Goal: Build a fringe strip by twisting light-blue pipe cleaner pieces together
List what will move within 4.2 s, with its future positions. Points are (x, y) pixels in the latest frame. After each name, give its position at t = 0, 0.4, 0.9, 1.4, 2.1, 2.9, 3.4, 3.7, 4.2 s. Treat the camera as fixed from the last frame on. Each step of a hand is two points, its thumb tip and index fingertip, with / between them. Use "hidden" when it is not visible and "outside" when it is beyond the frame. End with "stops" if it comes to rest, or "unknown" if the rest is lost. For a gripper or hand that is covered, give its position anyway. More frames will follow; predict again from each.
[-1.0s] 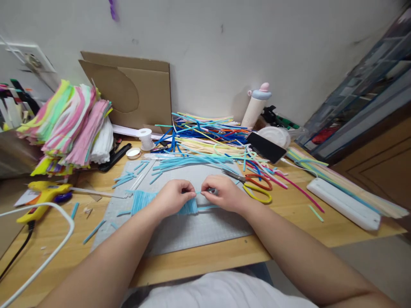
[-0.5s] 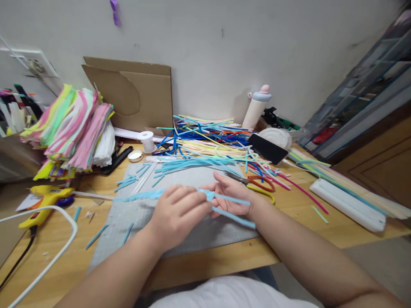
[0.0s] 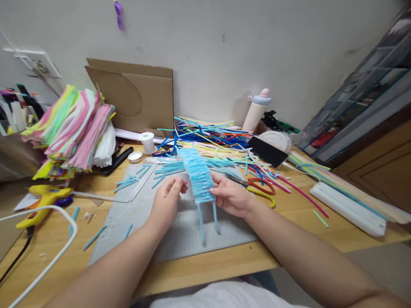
light-blue pipe cleaner fringe strip: (198, 175) (193, 196) (198, 189) (220, 173) (192, 176) (193, 169) (201, 174) stops
left hand: (181, 179)/(187, 186) (194, 182)/(191, 180) (195, 188)/(194, 174) (194, 190)/(194, 191) (167, 177)/(165, 174) (167, 173)/(169, 180) (184, 181)/(187, 186) (178, 177)/(181, 180) (177, 176)/(180, 177)
right hand: (211, 192)/(201, 175) (201, 203)/(192, 198) (200, 197)/(195, 190) (210, 185)/(212, 181) (220, 173)/(220, 165) (224, 169)/(223, 177) (227, 172)/(223, 169) (231, 175)/(226, 173) (229, 182)/(225, 183)

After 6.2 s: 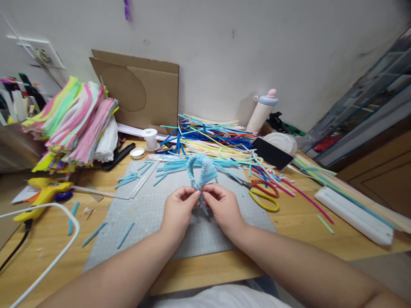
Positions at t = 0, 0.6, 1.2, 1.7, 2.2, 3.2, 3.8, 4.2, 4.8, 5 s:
light-blue pipe cleaner fringe strip: (202, 167) (200, 169) (198, 169) (199, 170) (218, 194) (214, 197) (221, 203) (218, 204) (215, 197) (214, 198)
left hand: (204, 192)/(199, 195) (202, 191)/(197, 194) (193, 184)/(192, 188) (190, 185)/(190, 192) (198, 203)/(200, 207) (199, 196)/(197, 206) (211, 208)/(211, 216) (212, 210)/(208, 215) (201, 201)/(199, 208) (203, 201)/(198, 209)
right hand: (201, 192)/(200, 192) (204, 195)/(193, 192) (208, 198)/(197, 187) (208, 184)/(196, 195) (231, 168)/(213, 167) (226, 173)/(213, 174) (223, 175)/(219, 178) (220, 177)/(215, 182) stops

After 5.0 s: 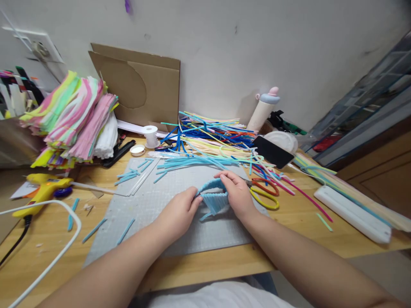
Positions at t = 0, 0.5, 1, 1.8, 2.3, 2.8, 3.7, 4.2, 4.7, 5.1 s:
light-blue pipe cleaner fringe strip: (215, 195) (215, 196) (216, 195) (211, 196) (213, 202) (212, 202) (208, 180) (218, 184) (217, 187) (212, 184)
left hand: (203, 198)/(198, 206) (205, 195)/(201, 210) (207, 194)/(201, 209) (205, 193)/(197, 207) (203, 200)/(192, 214) (204, 202)/(191, 216) (192, 192)/(197, 197) (190, 198)/(198, 168) (189, 194)/(205, 199) (165, 184)/(179, 182)
right hand: (221, 175)/(215, 178) (224, 173)/(213, 179) (236, 173)/(213, 175) (233, 210)/(207, 171) (216, 233)/(205, 181) (209, 225)/(201, 184) (224, 169)/(203, 175) (220, 198)/(221, 161) (224, 170)/(215, 162) (226, 167)/(219, 158)

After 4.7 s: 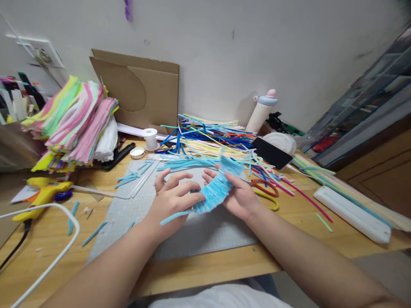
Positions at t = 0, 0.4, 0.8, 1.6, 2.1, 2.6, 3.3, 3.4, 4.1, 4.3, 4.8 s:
light-blue pipe cleaner fringe strip: (217, 189) (212, 186) (216, 212) (220, 225) (224, 236) (216, 236) (218, 240) (218, 240) (221, 226) (223, 218) (219, 205)
left hand: (189, 196)/(205, 200) (165, 187)/(179, 184) (185, 177)/(185, 174) (193, 182)/(190, 183) (200, 189)/(196, 189) (202, 184)/(199, 186) (202, 193)/(199, 192) (200, 193)/(195, 195) (196, 186)/(190, 190) (192, 187)/(186, 189) (198, 197)/(193, 197)
right hand: (223, 171)/(214, 164) (225, 169)/(219, 160) (205, 185)/(198, 183) (202, 193)/(193, 198) (201, 193)/(199, 195) (201, 190)/(202, 192) (197, 200)/(194, 203) (196, 200)/(196, 204) (198, 194)/(200, 201) (205, 202)/(206, 206) (214, 181)/(207, 186)

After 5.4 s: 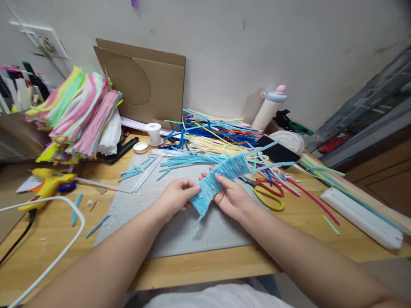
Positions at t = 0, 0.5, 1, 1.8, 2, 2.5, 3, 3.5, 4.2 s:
light-blue pipe cleaner fringe strip: (216, 181) (223, 183) (217, 191) (214, 198) (212, 201) (210, 209) (206, 215) (209, 221) (208, 225)
left hand: (205, 187)/(198, 193) (213, 193)/(205, 201) (212, 190)/(205, 197) (211, 195)/(203, 200) (212, 193)/(205, 199) (210, 189)/(204, 196) (210, 192)/(204, 197) (210, 196)/(204, 201) (213, 188)/(208, 195)
right hand: (213, 174)/(212, 169) (218, 170)/(217, 167) (211, 176)/(208, 174) (217, 171)/(212, 170) (214, 173)/(209, 172) (208, 180)/(202, 179) (217, 172)/(213, 169) (218, 172)/(220, 173) (213, 177)/(214, 176)

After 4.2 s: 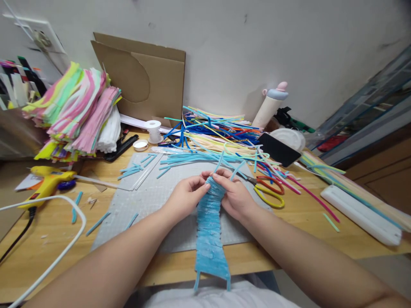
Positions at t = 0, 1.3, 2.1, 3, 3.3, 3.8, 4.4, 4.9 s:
light-blue pipe cleaner fringe strip: (209, 222) (203, 207) (192, 174) (201, 182) (206, 180) (206, 182) (207, 190) (199, 195)
left hand: (214, 186)/(209, 193) (193, 169)/(188, 172) (164, 160)/(160, 163) (169, 178)/(177, 178) (175, 183)/(178, 190) (183, 221)/(182, 228) (170, 213)/(170, 219) (194, 220)/(202, 200)
right hand: (214, 174)/(215, 174) (210, 176)/(200, 178) (223, 165)/(210, 173) (206, 199)/(197, 188) (203, 202)/(196, 190) (188, 218)/(186, 217) (229, 176)/(228, 181) (229, 204)/(223, 206)

